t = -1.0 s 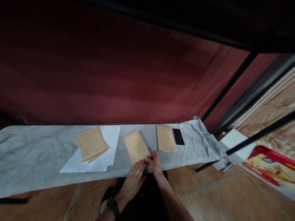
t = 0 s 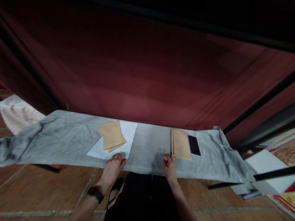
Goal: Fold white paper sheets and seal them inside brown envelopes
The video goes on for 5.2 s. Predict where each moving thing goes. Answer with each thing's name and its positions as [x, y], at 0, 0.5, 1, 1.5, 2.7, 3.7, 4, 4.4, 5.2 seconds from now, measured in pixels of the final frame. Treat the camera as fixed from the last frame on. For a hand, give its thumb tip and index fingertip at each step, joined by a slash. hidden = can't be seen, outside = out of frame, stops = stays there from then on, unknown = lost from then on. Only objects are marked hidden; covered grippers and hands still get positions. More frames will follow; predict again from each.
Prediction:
white paper sheet: [111, 152] [114, 149] [145, 153] [152, 149] [150, 145] [151, 148] [151, 145] stops
left hand: [121, 160]/[123, 157] [121, 155]/[124, 152] [149, 176]/[156, 167] [135, 166]/[142, 161] [149, 151]/[151, 144] [144, 149]/[147, 141] [148, 150]/[150, 143] [151, 145]/[149, 138] [150, 148]/[148, 139]
right hand: [164, 160]/[163, 156] [155, 163]/[154, 159] [159, 162]/[159, 158] [168, 159]/[167, 155] [152, 148]/[151, 144] [156, 145]/[160, 139] [151, 151]/[151, 144] [154, 146]/[155, 140] [155, 148]/[157, 141]

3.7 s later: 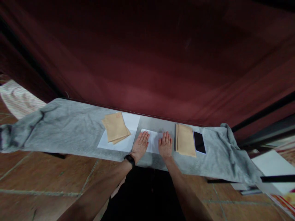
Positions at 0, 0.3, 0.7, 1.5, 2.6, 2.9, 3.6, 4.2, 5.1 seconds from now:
left hand: [147, 143]/[150, 135] [151, 144]/[153, 137] [154, 139]/[153, 132] [153, 142]/[151, 133] [154, 143]/[155, 136] [150, 140]/[149, 132] [151, 137]/[150, 130] [147, 134]/[147, 132] [133, 140]/[136, 140]
right hand: [159, 140]/[164, 134] [154, 145]/[155, 138] [157, 141]/[159, 134] [159, 142]/[161, 135] [160, 147]/[164, 140] [161, 148]/[166, 140] [162, 148]/[166, 140] [162, 148]/[166, 140] [163, 152]/[158, 148]

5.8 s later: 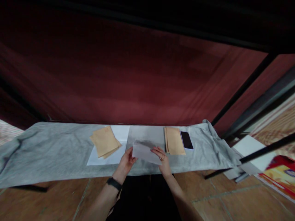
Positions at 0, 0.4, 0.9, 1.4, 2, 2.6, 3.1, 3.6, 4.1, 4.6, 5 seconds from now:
left hand: [135, 148]/[135, 148] [135, 158]/[135, 155] [136, 158]/[136, 153] [149, 160]/[153, 152] [139, 156]/[138, 147] [145, 163]/[146, 153] [139, 163]/[145, 156] [141, 153]/[145, 147] [143, 155]/[142, 154] [138, 153]/[138, 146] [144, 155]/[143, 147]
right hand: [155, 155]/[152, 152] [157, 164]/[152, 160] [157, 157]/[157, 153] [148, 154]/[148, 147] [154, 156]/[156, 148] [150, 163]/[151, 153] [154, 163]/[155, 153] [152, 155]/[148, 149] [153, 152]/[154, 154] [152, 153]/[151, 147] [147, 154]/[148, 147]

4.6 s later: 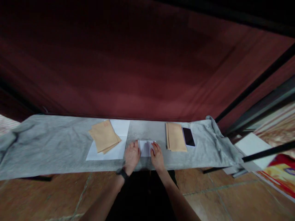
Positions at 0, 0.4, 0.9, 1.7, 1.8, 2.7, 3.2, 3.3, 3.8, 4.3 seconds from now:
brown envelope: [105, 136] [105, 136] [105, 136] [105, 136] [105, 136] [114, 142] [126, 152] [129, 154] [149, 179] [148, 181]
left hand: [138, 149]/[138, 141] [144, 151]/[143, 143] [144, 152]/[138, 143] [140, 155]/[139, 145] [137, 154]/[137, 145] [118, 158]/[123, 154] [139, 172]/[144, 164] [141, 174]/[143, 157] [144, 194]/[150, 166] [144, 194]/[154, 172]
right hand: [153, 150]/[151, 144] [147, 150]/[148, 143] [153, 151]/[155, 143] [147, 153]/[148, 144] [147, 153]/[149, 144] [144, 152]/[144, 145] [140, 158]/[139, 156] [144, 159]/[143, 157] [160, 177]/[155, 170] [162, 180]/[162, 169]

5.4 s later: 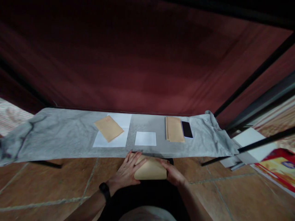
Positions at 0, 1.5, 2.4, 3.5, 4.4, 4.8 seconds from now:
white paper sheet: [146, 139] [151, 135] [148, 144] hidden hidden hidden
brown envelope: [146, 169] [119, 155] [132, 154] [141, 140] [145, 133] [145, 133]
left hand: [140, 181]/[146, 160] [121, 162]/[117, 146] [130, 163]/[130, 144] [137, 150]/[133, 135] [141, 140]/[141, 133] [149, 131]/[150, 125]
right hand: [160, 161]/[154, 163] [159, 138]/[161, 140] [149, 150]/[148, 152] [154, 143]/[153, 146] [154, 147]/[151, 141] [152, 148]/[148, 143]

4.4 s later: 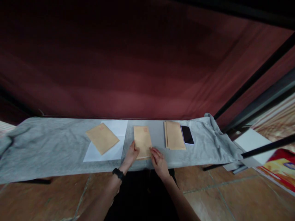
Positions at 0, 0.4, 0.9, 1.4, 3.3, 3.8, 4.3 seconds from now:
brown envelope: [143, 142] [143, 142] [142, 141] [142, 142] [142, 142] [150, 135] [148, 142]
left hand: [138, 150]/[139, 141] [147, 139]/[148, 133] [149, 147]/[151, 140] [143, 161]/[147, 154] unknown
right hand: [153, 158]/[150, 151] [151, 160]/[146, 154] [151, 160]/[146, 155] [150, 157]/[148, 156] [147, 161]/[147, 157] [150, 151]/[146, 153] [148, 156]/[146, 162]

